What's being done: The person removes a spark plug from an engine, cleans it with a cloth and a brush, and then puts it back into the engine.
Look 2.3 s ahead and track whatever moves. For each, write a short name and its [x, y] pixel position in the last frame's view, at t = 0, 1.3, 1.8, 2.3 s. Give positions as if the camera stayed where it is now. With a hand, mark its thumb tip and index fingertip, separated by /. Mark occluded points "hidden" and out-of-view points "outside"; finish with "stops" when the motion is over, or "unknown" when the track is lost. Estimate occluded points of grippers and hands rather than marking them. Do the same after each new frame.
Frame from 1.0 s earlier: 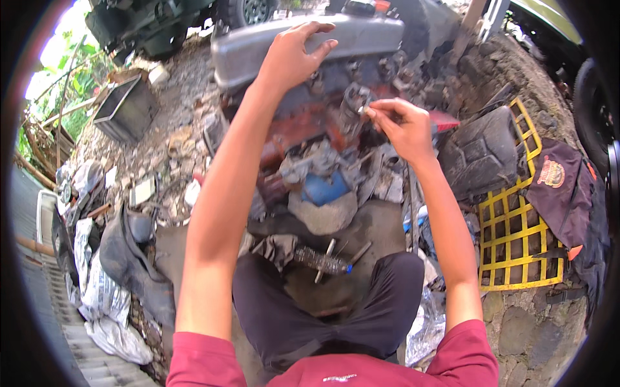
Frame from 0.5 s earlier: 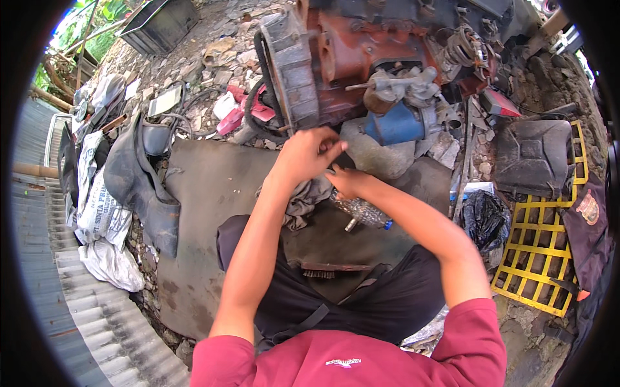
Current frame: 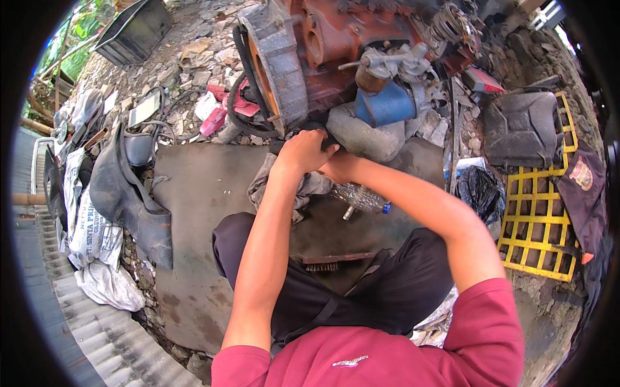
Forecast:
metal tubular socket wrench: [409, 183] [409, 183] [435, 176] [534, 16]
left hand: [339, 148]/[326, 138] [392, 172]/[382, 163] [390, 221]/[385, 213] outside
right hand: [328, 174]/[322, 169] [393, 194]/[390, 190] [417, 198]/[420, 194] [493, 53]/[492, 53]

